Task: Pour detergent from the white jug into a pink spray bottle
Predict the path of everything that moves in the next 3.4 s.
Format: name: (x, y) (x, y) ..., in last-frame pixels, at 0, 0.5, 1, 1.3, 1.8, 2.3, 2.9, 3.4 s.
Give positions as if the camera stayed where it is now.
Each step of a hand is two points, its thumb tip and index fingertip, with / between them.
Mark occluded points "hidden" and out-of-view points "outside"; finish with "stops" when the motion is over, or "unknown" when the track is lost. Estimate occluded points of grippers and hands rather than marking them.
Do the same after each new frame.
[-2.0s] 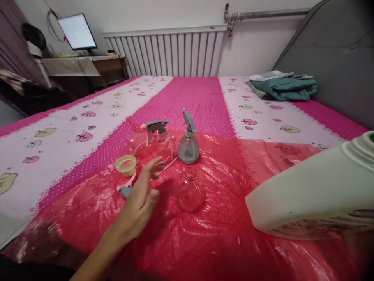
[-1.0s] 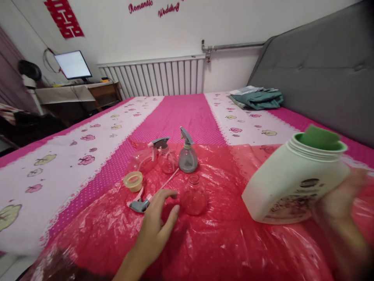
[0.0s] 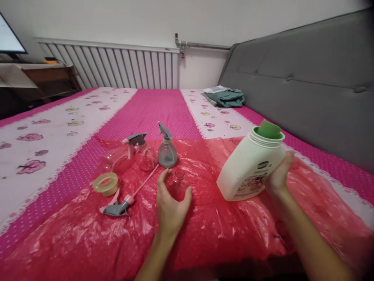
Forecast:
white detergent jug with green spout: (252, 165) (254, 163) (256, 166) (258, 167) (263, 164) (264, 160) (262, 159) (263, 158)
clear pink spray bottle without its head: (178, 188) (187, 191) (187, 191) (189, 191) stops
left hand: (185, 185)/(169, 170) (191, 191)/(179, 176) (194, 191)/(180, 176) (196, 192)/(181, 175) stops
right hand: (294, 149)/(262, 150) (280, 145)/(279, 156) unknown

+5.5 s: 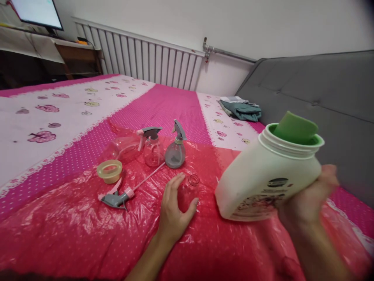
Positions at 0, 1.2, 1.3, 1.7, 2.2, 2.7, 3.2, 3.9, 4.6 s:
white detergent jug with green spout: (270, 176) (234, 174) (231, 173) (236, 173) (244, 170) (244, 171) (244, 173) (245, 174) (271, 176)
clear pink spray bottle without its head: (189, 194) (187, 188) (187, 188) (183, 190) (178, 190) (176, 189) (177, 188) stops
left hand: (191, 195)/(185, 176) (190, 190)/(187, 170) (192, 190)/(189, 171) (187, 198)/(188, 175) (184, 194)/(184, 171) (180, 191)/(179, 170) (180, 190)/(182, 171) stops

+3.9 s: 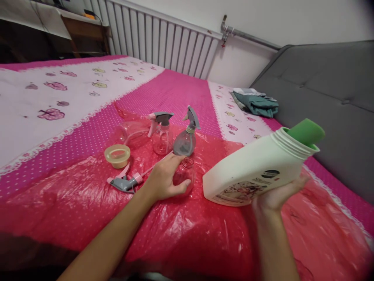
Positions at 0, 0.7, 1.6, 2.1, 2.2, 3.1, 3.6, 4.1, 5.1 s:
white detergent jug with green spout: (258, 169) (288, 174) (250, 167) (244, 164) (244, 165) (279, 169) (287, 172) (260, 166) (257, 156)
right hand: (314, 176)/(278, 151) (340, 184)/(309, 156) (305, 166)/(270, 148) (296, 158)/(259, 143) (296, 158)/(261, 144) (325, 173)/(292, 152) (335, 178)/(301, 156) (314, 169)/(276, 148) (304, 166)/(280, 145)

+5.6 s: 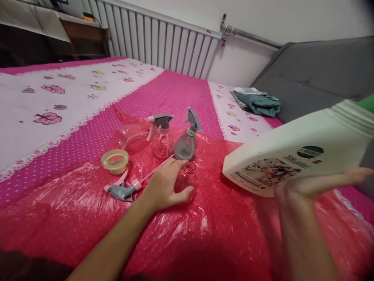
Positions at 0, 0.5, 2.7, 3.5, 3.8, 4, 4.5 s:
white detergent jug with green spout: (297, 155) (303, 174) hidden (284, 186) (288, 186) (289, 184) (288, 182)
left hand: (189, 185)/(191, 165) (188, 184)/(191, 165) (191, 187)/(192, 167) (192, 188)/(195, 168) stops
right hand: (372, 168)/(337, 131) outside/(318, 150) unknown

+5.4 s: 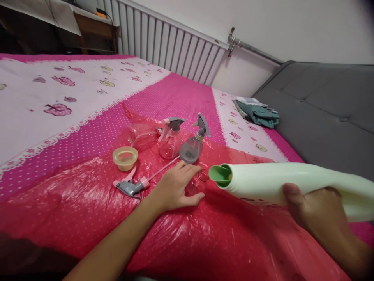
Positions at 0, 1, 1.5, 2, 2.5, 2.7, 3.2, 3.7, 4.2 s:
white detergent jug with green spout: (290, 187) (294, 185) (295, 184) (295, 183) (295, 181) (295, 181) (286, 191) (280, 199) (275, 202)
clear pink spray bottle without its head: (196, 184) (197, 185) (197, 184) (197, 185) (198, 185) (198, 185) (198, 185) (192, 174) (181, 190)
left hand: (201, 192)/(205, 172) (203, 193)/(205, 173) (204, 193)/(204, 174) (204, 194)/(204, 174) (205, 195)/(206, 174) (204, 194)/(205, 174) (202, 193)/(204, 172) (200, 176)/(199, 156) (185, 195)/(193, 175)
right hand: (283, 180)/(280, 180) (286, 182)/(284, 177) (289, 181)/(289, 177) unknown

